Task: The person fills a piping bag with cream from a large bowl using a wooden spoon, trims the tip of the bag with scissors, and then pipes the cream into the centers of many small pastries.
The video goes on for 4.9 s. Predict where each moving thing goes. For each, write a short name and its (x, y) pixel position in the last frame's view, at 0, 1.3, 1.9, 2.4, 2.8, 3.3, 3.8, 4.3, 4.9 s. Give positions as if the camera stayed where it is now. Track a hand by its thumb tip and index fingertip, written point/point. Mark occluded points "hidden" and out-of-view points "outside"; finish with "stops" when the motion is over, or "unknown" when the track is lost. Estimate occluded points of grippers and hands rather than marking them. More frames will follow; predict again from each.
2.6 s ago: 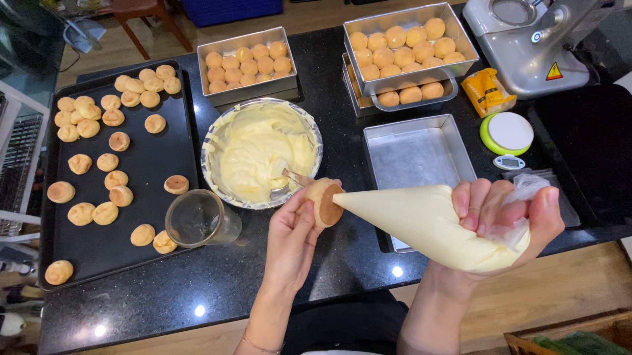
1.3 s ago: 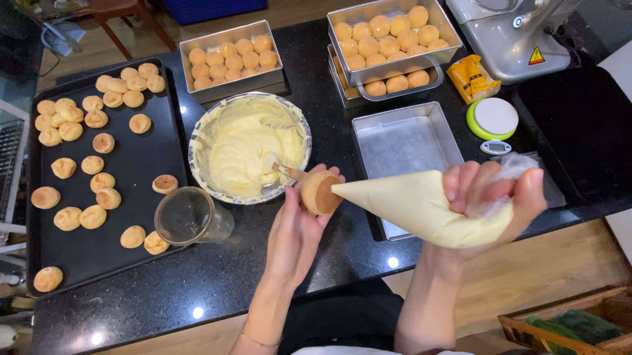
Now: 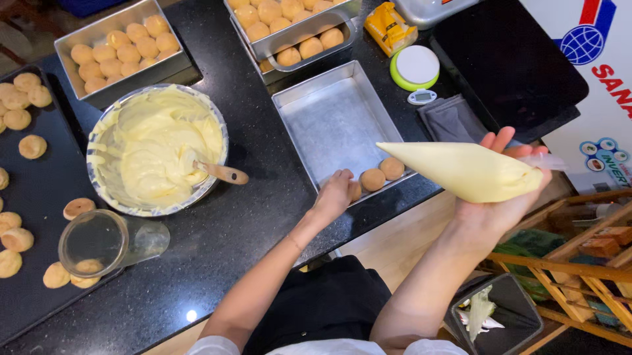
piping bag of cream: (469, 170) (284, 185) (287, 192) (393, 187) (392, 185) (390, 183) (397, 181) (404, 172) (395, 154)
small round pastry: (39, 96) (51, 99) (94, 183) (268, 177) (291, 171) (292, 171) (296, 171) (306, 168) (318, 156)
left hand: (353, 181)/(352, 173) (71, 102)/(59, 90) (125, 184)/(140, 164) (268, 179)/(275, 166) (282, 176)/(292, 163) (282, 175)/(292, 156) (280, 179)/(292, 153) (288, 178)/(298, 155) (289, 152)/(307, 134)
right hand: (548, 163)/(538, 157) (326, 164)/(312, 170) (373, 169)/(335, 188) (527, 161)/(461, 187) (534, 149)/(474, 188) (522, 140)/(473, 173) (532, 130)/(476, 172) (529, 117)/(478, 156) (499, 109)/(449, 136)

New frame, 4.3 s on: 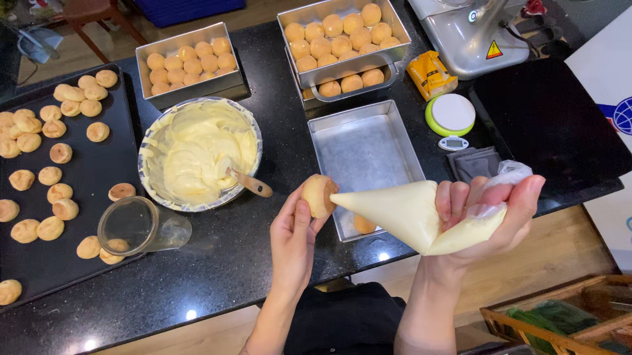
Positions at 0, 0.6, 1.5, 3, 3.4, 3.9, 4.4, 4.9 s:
piping bag of cream: (415, 215) (410, 196) (481, 176) (470, 169) (333, 191) (357, 176) (399, 139) (292, 131)
small round pastry: (319, 195) (332, 186) (349, 166) (351, 227) stops
left hand: (304, 201)/(317, 181) (310, 177)/(330, 162) (344, 164)/(352, 157) (371, 151)/(380, 134) (396, 37)/(402, 89) (395, 53)/(384, 89) (416, 149)/(418, 144) (104, 170)/(104, 167)
right hand: (549, 183)/(492, 213) (521, 170)/(467, 188) (596, 158)/(553, 165) (533, 139)/(543, 90) (371, 107)/(370, 160) (388, 130)/(348, 113) (453, 116)/(439, 112) (333, 103)/(313, 123)

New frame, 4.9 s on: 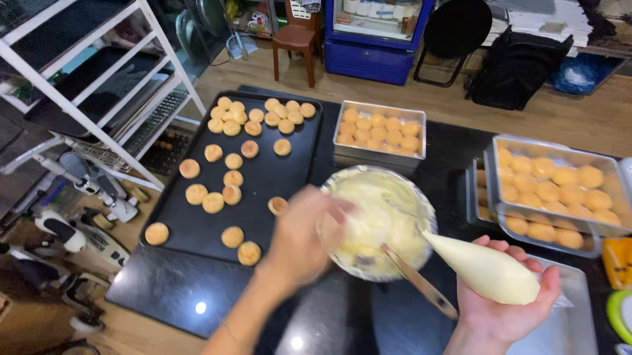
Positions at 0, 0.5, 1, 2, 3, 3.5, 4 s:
piping bag of cream: (489, 269) (430, 270) (418, 261) outside outside outside outside
small round pastry: (295, 116) (287, 109) (299, 122) outside (619, 351) (616, 350) (589, 334)
left hand: (339, 228)/(335, 222) (296, 112)/(292, 102) (297, 121)/(303, 123) (558, 347)/(568, 344) (593, 341)/(606, 324) (594, 322)/(615, 315) (565, 304)/(594, 305)
right hand: (557, 274)/(528, 283) (489, 293)/(465, 283) (489, 286)/(450, 276) outside outside outside outside

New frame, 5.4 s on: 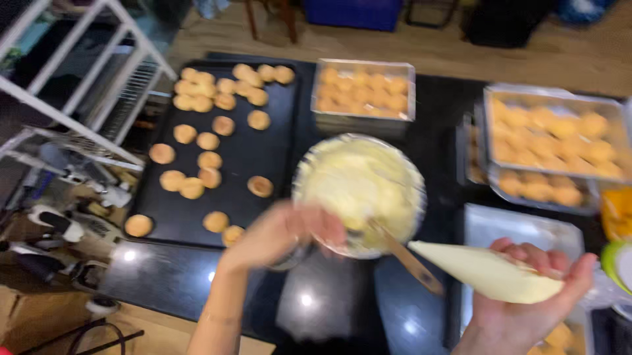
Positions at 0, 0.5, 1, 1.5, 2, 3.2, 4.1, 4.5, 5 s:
piping bag of cream: (494, 273) (427, 246) (395, 231) (522, 325) outside outside outside outside outside
small round pastry: (257, 97) (258, 97) (277, 130) (435, 251) (618, 337) (589, 306) (524, 283) (403, 268) (371, 253)
left hand: (314, 223)/(326, 230) (267, 103)/(255, 93) (272, 135)/(287, 131) (411, 239)/(433, 239) (568, 315)/(580, 302) (541, 273)/(559, 270) (491, 262)/(520, 271) (394, 263)/(381, 243) (370, 259)/(363, 236)
right hand: (591, 269)/(550, 284) (495, 235)/(472, 239) (487, 251)/(440, 241) outside outside outside outside outside outside

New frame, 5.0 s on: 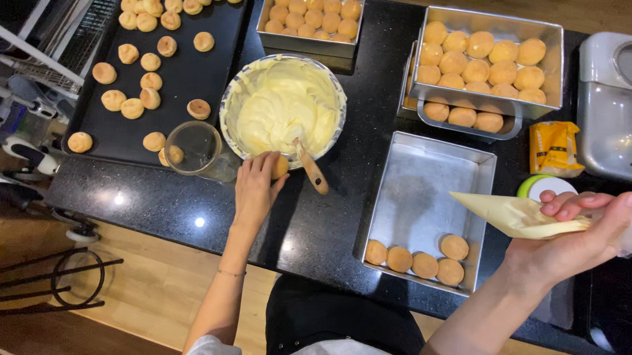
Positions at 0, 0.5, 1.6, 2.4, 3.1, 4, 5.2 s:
piping bag of cream: (518, 215) (573, 256) (145, 152) (102, 83) (249, 55) (285, 146) (528, 341)
small round pastry: (275, 166) (349, 232) (453, 248) stops
small round pastry: outside outside outside outside outside (214, 78) (454, 273)
left hand: (285, 177)/(276, 152) (341, 220)/(356, 221) (73, 49)/(206, 95) outside (203, 21)/(205, 2) (205, 75)/(231, 75) (433, 263)/(457, 252)
right hand: (631, 213)/(581, 220) outside (173, 103)/(150, 103) (94, 50)/(76, 88) (301, 65)/(297, 62) (353, 162)/(294, 152) outside

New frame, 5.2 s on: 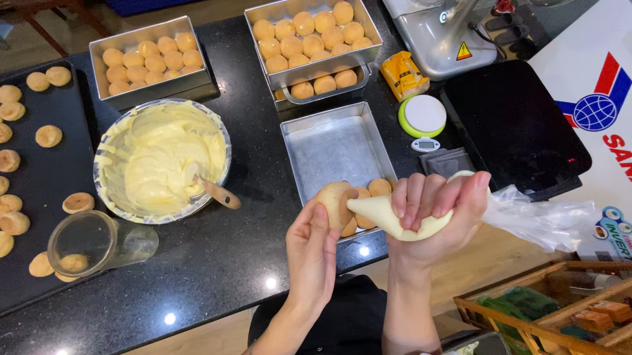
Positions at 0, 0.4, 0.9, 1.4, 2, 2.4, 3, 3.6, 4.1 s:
piping bag of cream: (395, 215) (391, 213) (393, 203) (372, 194) (441, 177) (402, 173) outside outside (82, 151)
small round pastry: (337, 203) (338, 201) (342, 196) (331, 191) (337, 193) (338, 197) (338, 197) (338, 197) hidden
left hand: (319, 206)/(336, 188) (316, 205)/(335, 188) (325, 200)/(334, 178) (313, 179)/(332, 170) (344, 192)/(334, 181) (316, 192)/(327, 178) outside outside outside
right hand: (493, 179)/(441, 220) (489, 170)/(444, 210) (469, 158)/(436, 187) (382, 155)/(380, 168) (480, 134)/(466, 155) (408, 135)/(405, 119) outside outside (75, 102)/(89, 140)

